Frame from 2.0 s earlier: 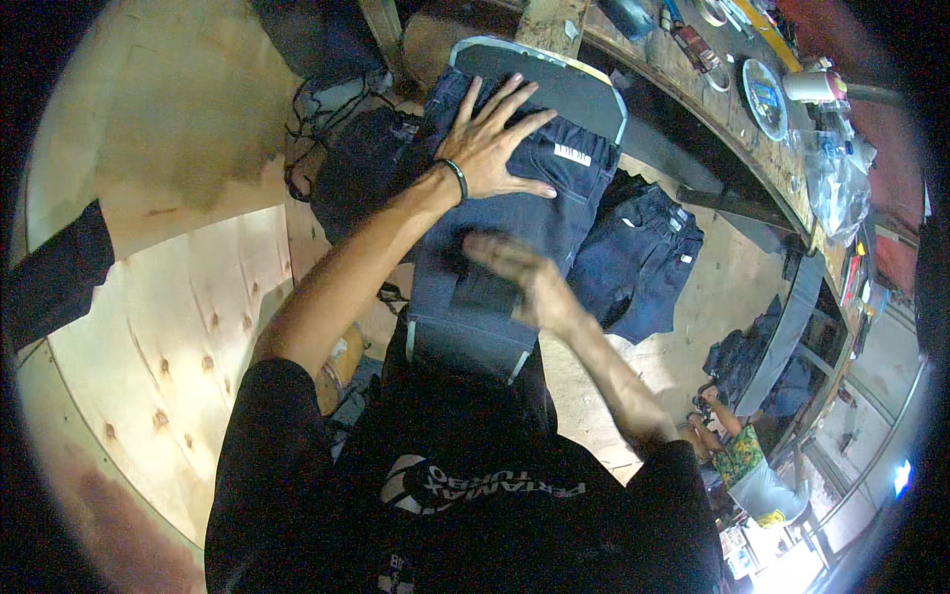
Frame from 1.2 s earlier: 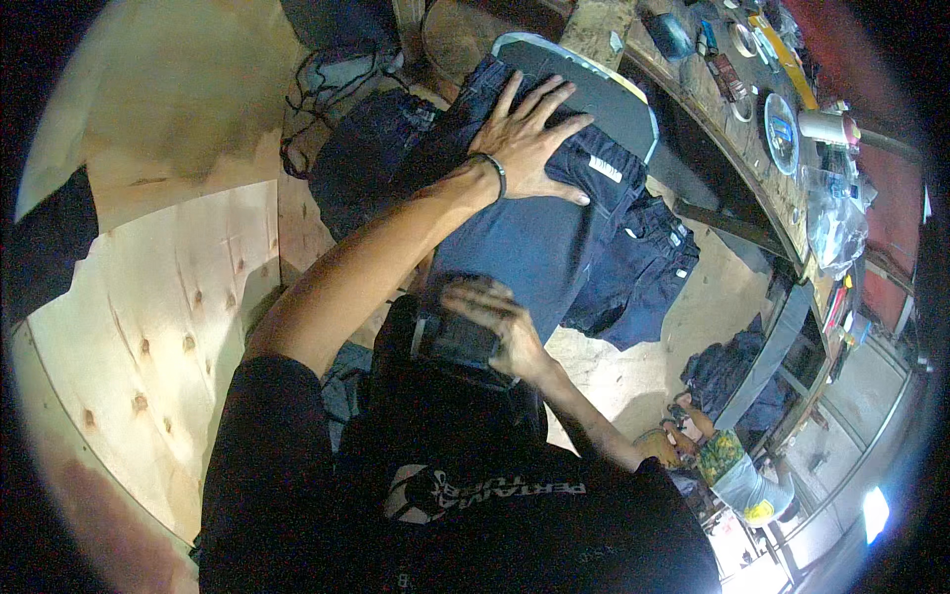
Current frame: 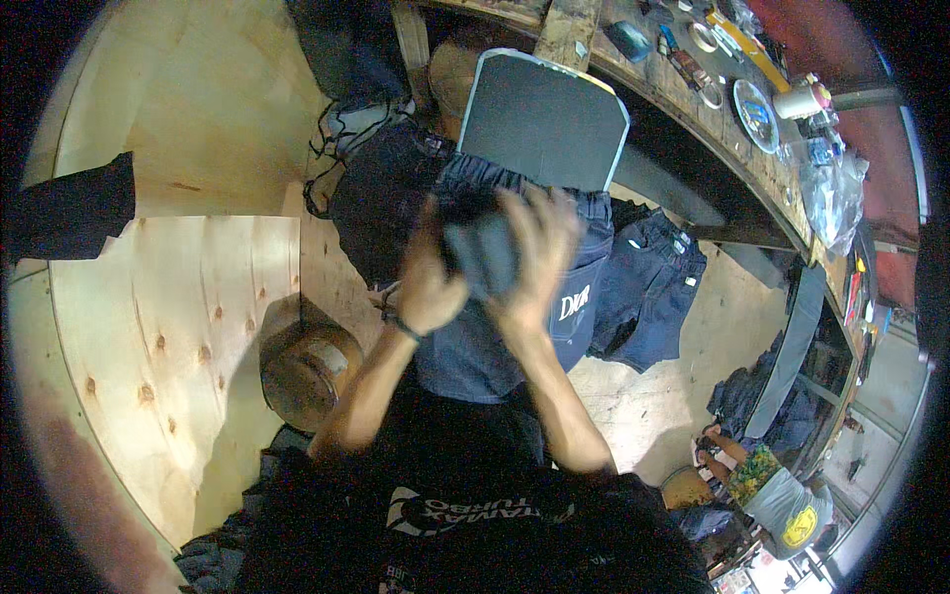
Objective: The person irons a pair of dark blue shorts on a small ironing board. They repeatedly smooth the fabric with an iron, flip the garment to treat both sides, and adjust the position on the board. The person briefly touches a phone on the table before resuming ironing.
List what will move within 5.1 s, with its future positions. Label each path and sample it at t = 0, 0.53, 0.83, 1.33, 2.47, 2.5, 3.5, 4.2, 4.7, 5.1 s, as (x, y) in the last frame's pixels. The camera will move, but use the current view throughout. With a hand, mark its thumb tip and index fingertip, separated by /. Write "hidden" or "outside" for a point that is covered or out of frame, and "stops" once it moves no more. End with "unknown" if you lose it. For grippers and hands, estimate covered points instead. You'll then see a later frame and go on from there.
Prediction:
dark blue Dior shorts: (512, 290) (532, 208) (535, 205) (541, 201) (547, 207) (545, 206) (539, 197) (557, 193) stops
dark ridged hand pad (iron): (482, 252) (616, 123) (558, 233) (523, 295) (465, 271) (456, 292) (525, 204) stops
left hand: (456, 257)/(427, 211) (562, 172)/(516, 81) unknown
right hand: (472, 254)/(498, 198) (614, 162)/(633, 117) (535, 263)/(528, 211) (516, 350)/(497, 300) (475, 337)/(436, 292) (478, 339)/(439, 294) (507, 224)/(537, 157) outside (526, 1)/outside outside

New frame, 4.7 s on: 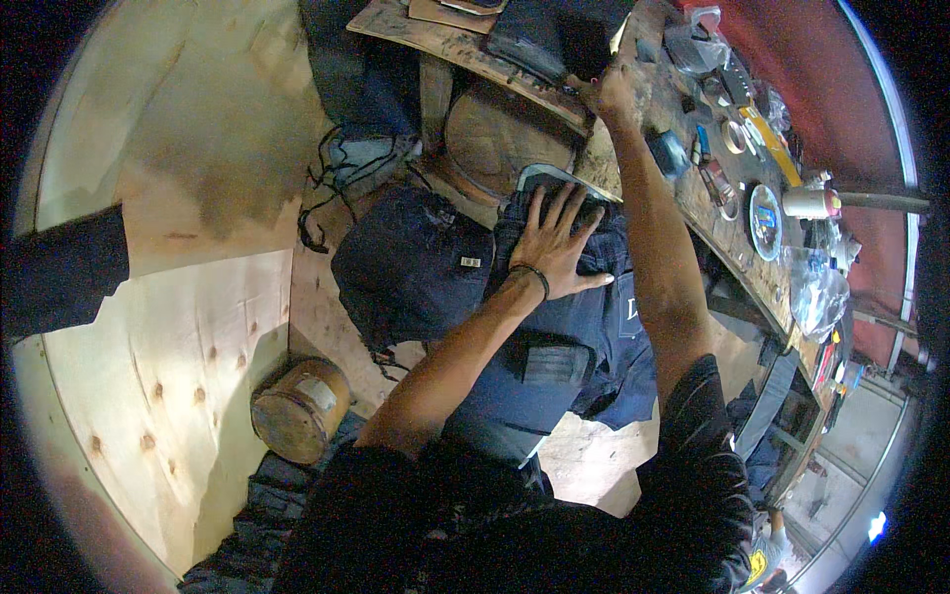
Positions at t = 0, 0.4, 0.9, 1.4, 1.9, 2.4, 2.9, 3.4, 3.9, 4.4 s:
right hand: (567, 76)/(609, 54) (585, 74)/(594, 58) (570, 82)/(592, 67) (571, 75)/(599, 58) (541, 74)/(593, 45) (567, 69)/(604, 48) (591, 51)/(617, 47) (581, 69)/(600, 51) (584, 65)/(600, 48) (568, 76)/(583, 56)

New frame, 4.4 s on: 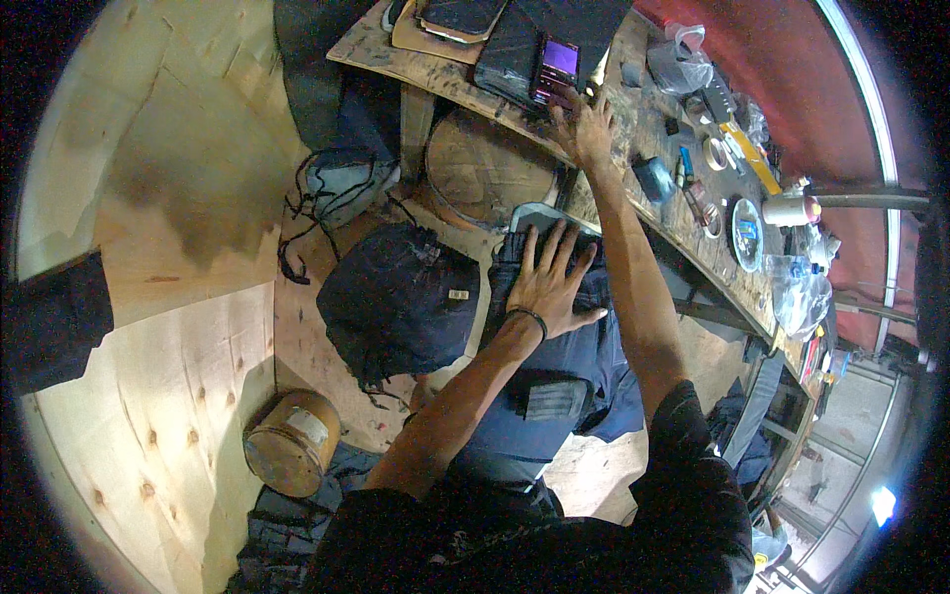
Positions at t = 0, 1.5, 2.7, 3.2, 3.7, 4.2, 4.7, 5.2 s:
dark blue Dior shorts: (558, 347) (554, 348) (486, 456) (502, 393) (513, 355) (509, 363) (519, 356) (523, 352)
dark ridged hand pad (iron): (557, 399) (536, 452) (517, 488) (567, 408) (480, 440) (467, 459) (486, 476) (517, 472)
left hand: (601, 314)/(590, 240) (577, 304)/(572, 227) (413, 449)/(396, 418) (527, 401)/(551, 341) (581, 357)/(635, 287) (591, 344)/(632, 272) (589, 334)/(627, 267) (588, 333)/(625, 265)
right hand: (553, 104)/(568, 82) (524, 454)/(510, 414) (505, 456)/(540, 442) (555, 400)/(595, 383) (466, 429)/(451, 391) (473, 449)/(451, 417) (485, 464)/(466, 441) (497, 486)/(485, 454)

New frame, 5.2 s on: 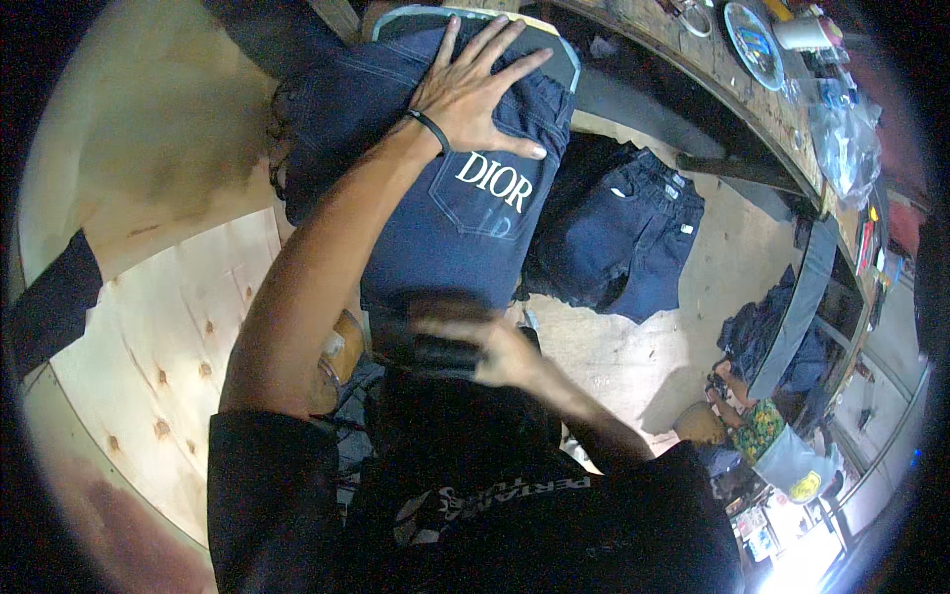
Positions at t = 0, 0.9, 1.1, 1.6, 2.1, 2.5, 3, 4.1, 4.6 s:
dark blue Dior shorts: (442, 181) (442, 211) (425, 321) (443, 242) (457, 181) (451, 163) (460, 165) (472, 169) (470, 171)
dark ridged hand pad (iron): (445, 342) (494, 180) (407, 323) (483, 214) (519, 92) (495, 77) (405, 305) (447, 317) (410, 311)
left hand: (534, 150)/(552, 50) (385, 217)/(364, 188) (364, 320)/(348, 293) (411, 159)/(363, 149) (478, 140)/(433, 114) (439, 111)/(428, 60) (489, 113)/(424, 8) (485, 100)/(412, 7) (501, 103)/(430, 12)
right hand: (445, 366)/(418, 321) (501, 213)/(509, 163) (413, 307)/(400, 278) (493, 217)/(516, 155) (510, 123)/(544, 72) (482, 113)/(529, 62) (433, 302)/(383, 260) (450, 315)/(416, 277) (423, 298)/(388, 256)

